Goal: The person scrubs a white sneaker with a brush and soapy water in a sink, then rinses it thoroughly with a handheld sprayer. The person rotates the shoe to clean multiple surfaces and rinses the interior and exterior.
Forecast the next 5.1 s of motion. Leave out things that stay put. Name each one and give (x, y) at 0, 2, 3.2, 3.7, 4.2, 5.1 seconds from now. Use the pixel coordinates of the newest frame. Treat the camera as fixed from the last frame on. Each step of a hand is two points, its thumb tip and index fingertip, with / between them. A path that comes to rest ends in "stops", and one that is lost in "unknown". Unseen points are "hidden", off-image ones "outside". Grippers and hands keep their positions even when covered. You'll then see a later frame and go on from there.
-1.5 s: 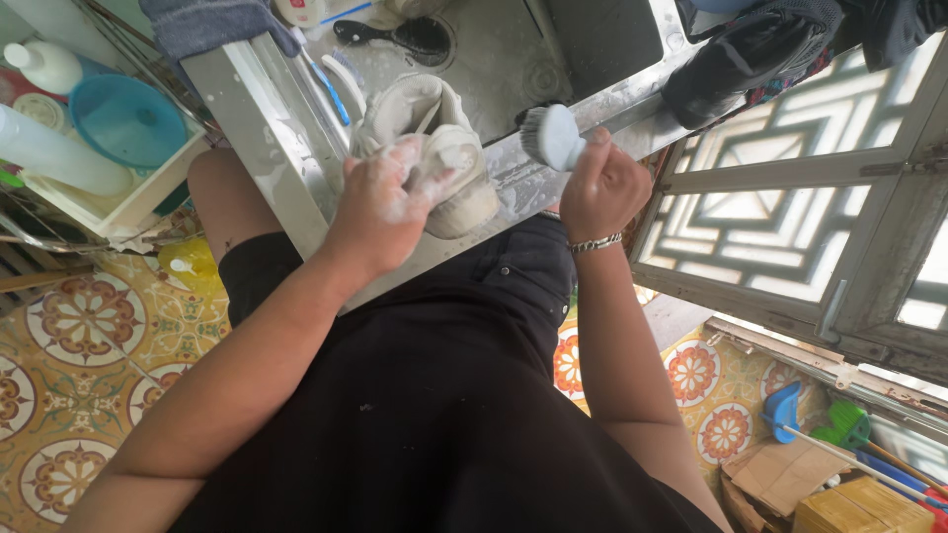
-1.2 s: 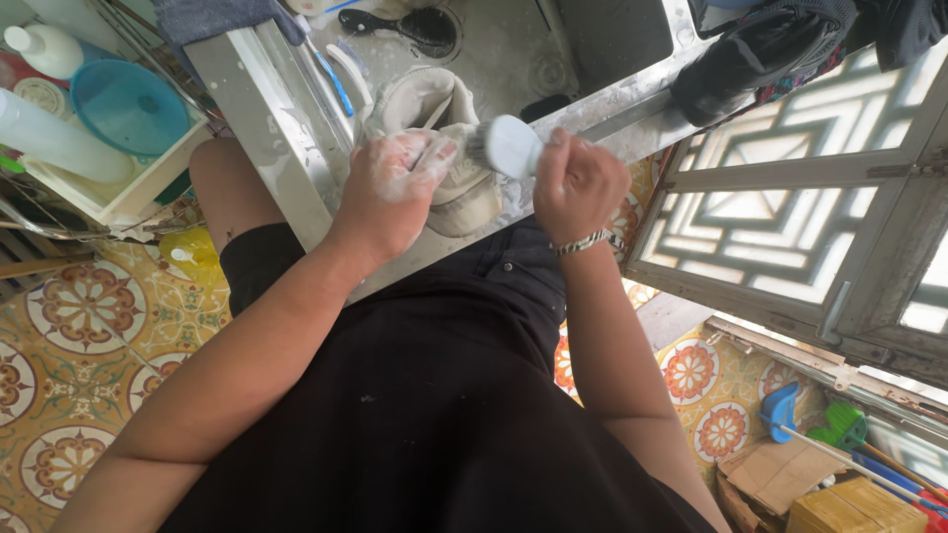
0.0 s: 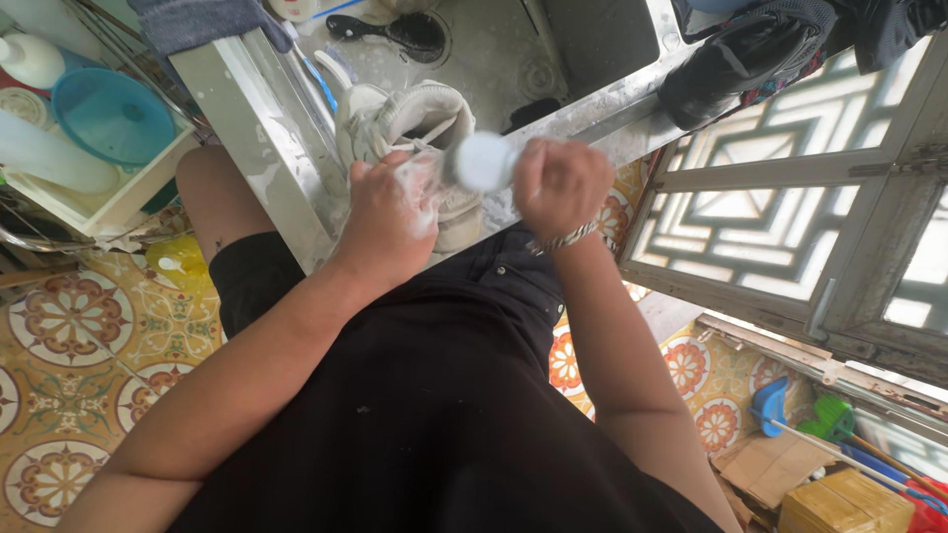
white sneaker: (419, 155) (343, 171) (334, 185) (333, 187) (343, 156) (358, 85)
round-headed brush with dark bristles: (489, 163) (468, 56) stops
left hand: (432, 203)/(446, 171) (299, 232)/(283, 221) (283, 247)/(268, 233) (282, 250)/(267, 236) (310, 185)/(295, 203) (380, 123)/(373, 125)

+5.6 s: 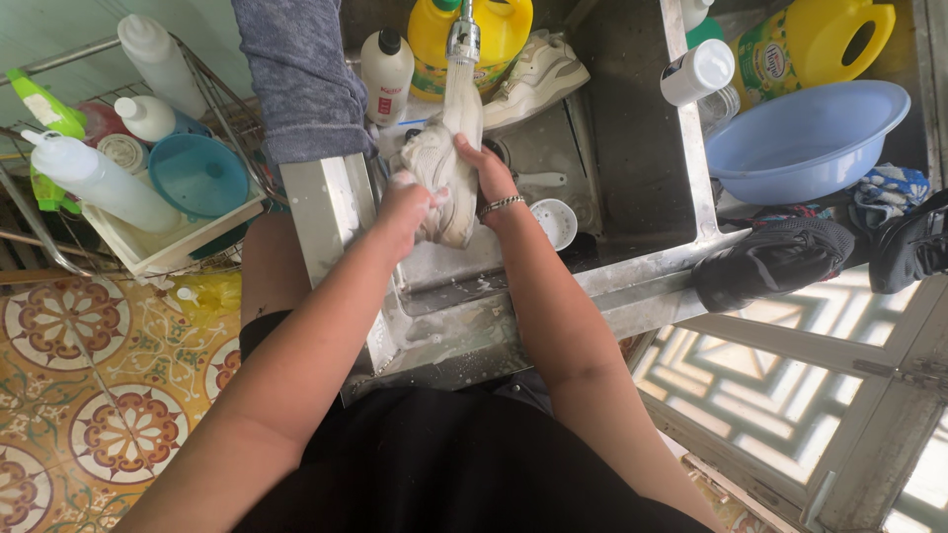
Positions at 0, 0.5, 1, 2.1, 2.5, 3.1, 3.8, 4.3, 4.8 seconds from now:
white sneaker: (446, 166) (465, 138) (477, 129) (500, 101) (495, 106) (487, 120) (479, 125) (472, 130) (470, 131)
left hand: (445, 193)/(442, 169) (438, 167)/(446, 144) (444, 162)/(451, 135) (481, 152)/(490, 128) (481, 159)/(488, 135) (471, 168)/(479, 143) (464, 170)/(475, 145) (458, 173)/(468, 147) (458, 177)/(467, 150)
right hand: (461, 136)/(452, 139) (480, 119)/(514, 121) (491, 114)/(525, 116) (499, 129)/(512, 121) (496, 134)/(504, 128) (517, 133)/(516, 134) (486, 143)/(506, 142) (474, 152)/(500, 140) (473, 157)/(501, 141)

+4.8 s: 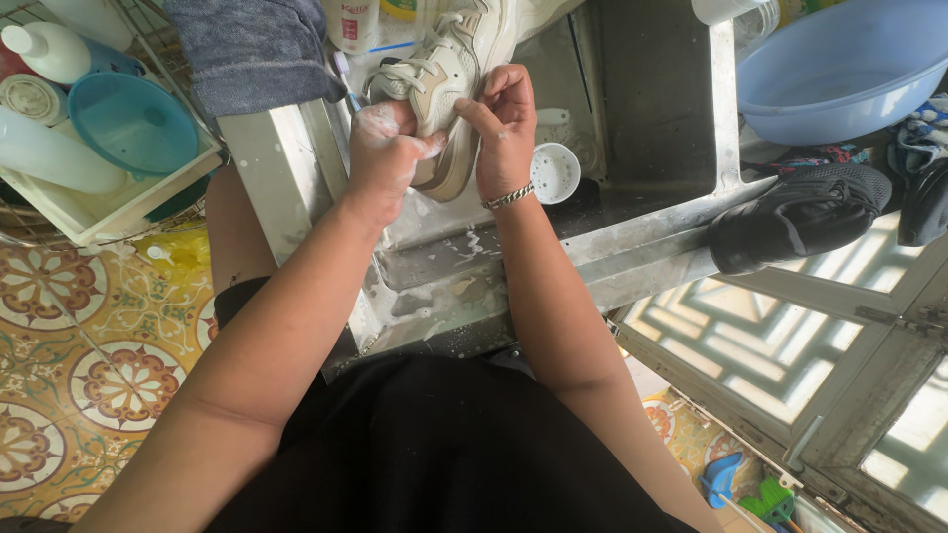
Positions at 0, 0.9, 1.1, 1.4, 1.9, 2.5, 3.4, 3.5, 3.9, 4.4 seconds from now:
white sneaker: (453, 77) (485, 91) (491, 91) (527, 90) (531, 148) (462, 148) (449, 111) (453, 107) (458, 127) (459, 140)
left hand: (441, 139)/(451, 103) (447, 149)/(452, 121) (452, 151)/(457, 125) (463, 182)/(469, 180) (506, 232)/(486, 127) (419, 192)/(429, 136) (401, 75)/(411, 52) (409, 69)/(420, 49) (468, 59)/(443, 81) (468, 52)/(451, 80)
right hand: (459, 109)/(493, 88) (552, 65)/(536, 33) (554, 67)/(536, 33) (658, 95)/(614, 42) (608, 107)/(569, 64) (520, 136)/(482, 121) (472, 131)/(463, 63) (472, 133)/(468, 57) (464, 87)/(461, 66) (474, 77)/(466, 70)

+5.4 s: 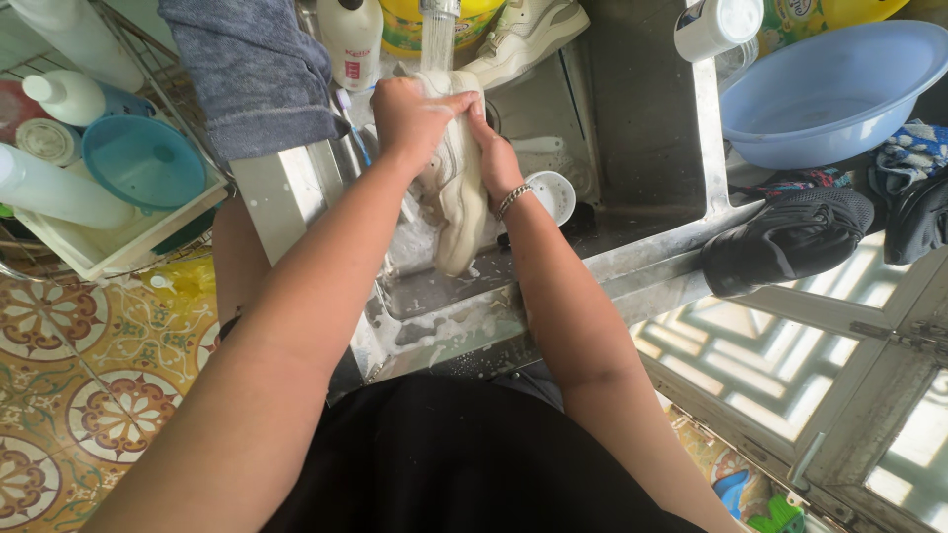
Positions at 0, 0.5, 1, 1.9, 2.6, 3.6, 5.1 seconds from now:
white sneaker: (458, 170) (461, 171) (508, 165) (480, 131) (431, 112) (433, 172) (432, 178)
white curved scrub brush with blue bristles: (404, 203) (404, 203) (404, 203) hidden hidden (492, 187) (466, 164)
left hand: (472, 93)/(435, 114) (480, 98)/(448, 115) (482, 124)/(492, 137) (438, 211)/(443, 141) (425, 199)/(422, 143) (408, 170)/(427, 163) (410, 171)/(426, 162)
right hand: (479, 105)/(449, 113) (486, 104)/(454, 116) (530, 100)/(501, 86) (416, 103)/(410, 108) (484, 135)/(480, 151) (483, 211)/(477, 179) (479, 202)/(468, 171)

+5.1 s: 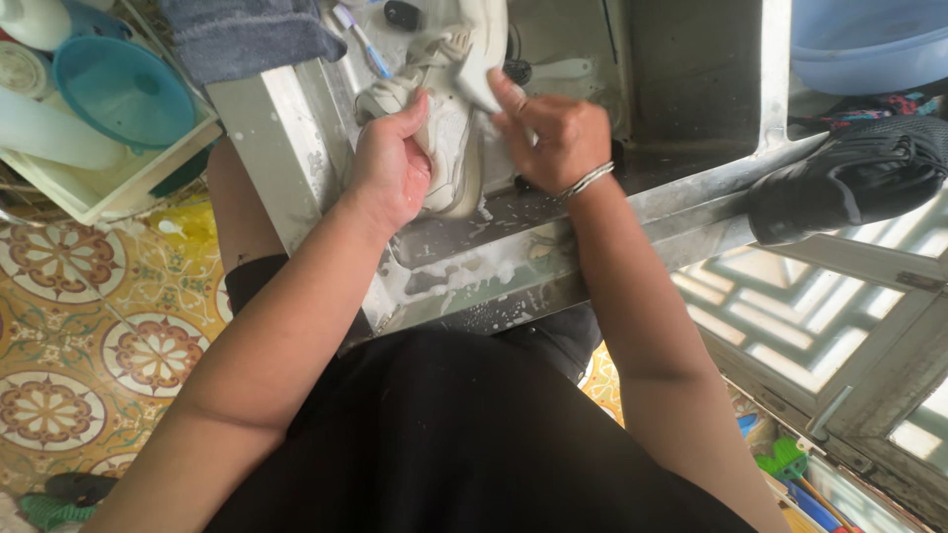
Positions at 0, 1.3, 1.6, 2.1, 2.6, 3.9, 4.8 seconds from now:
white sneaker: (440, 104) (479, 61) (458, 60) (476, 77) (488, 84) (469, 76) (490, 101)
white curved scrub brush with blue bristles: (480, 86) hidden hidden (575, 137) (626, 168) (484, 179) hidden
left hand: (415, 94)/(434, 83) (377, 40)/(436, 34) (381, 36)/(455, 29) (398, 46)/(482, 60) (423, 43)/(500, 50) (434, 28)/(478, 35) (456, 61)/(494, 77)
right hand: (494, 132)/(482, 93) (539, 136)/(506, 81) (545, 106)/(523, 70) (586, 148)/(597, 140) (645, 209)/(642, 175) (499, 177)/(510, 175) (505, 189)/(509, 174)

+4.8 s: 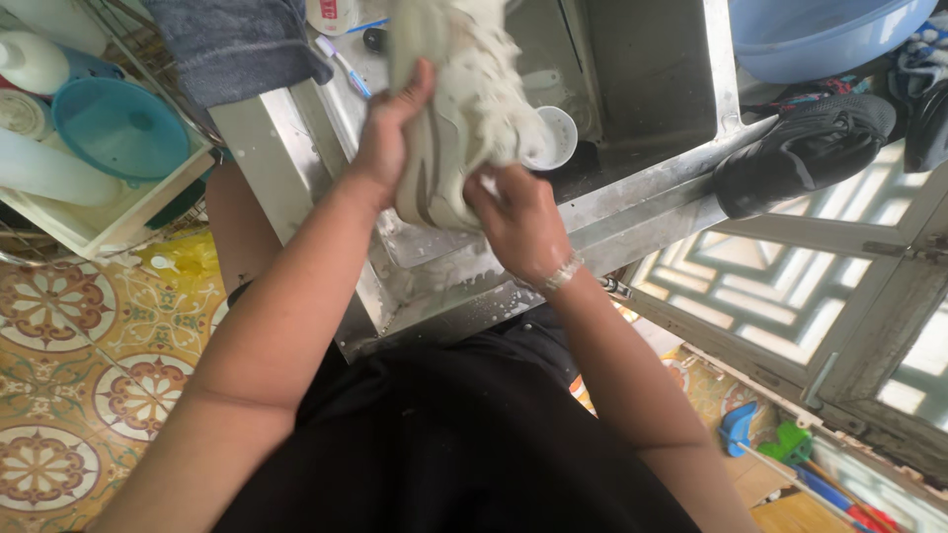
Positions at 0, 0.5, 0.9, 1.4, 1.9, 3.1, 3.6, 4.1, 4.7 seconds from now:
white sneaker: (459, 104) (469, 106) (473, 109) (413, 66) (439, 70) (424, 161) stops
left hand: (424, 68)/(460, 82) (431, 56)/(470, 64) (428, 59)/(465, 69) (326, 26)/outside (348, 19)/(434, 22) (449, 47)/(408, 41) (439, 33)/(416, 44) (449, 69)/(438, 27) (442, 83)/(421, 46)
right hand: (482, 182)/(484, 169) (491, 175)/(501, 174) (483, 186)/(486, 172) (561, 150)/(568, 134) (566, 68)/(503, 54) (401, 132)/(414, 88) (416, 90)/(443, 8) (377, 84)/(372, 84) (430, 55)/(424, 29)

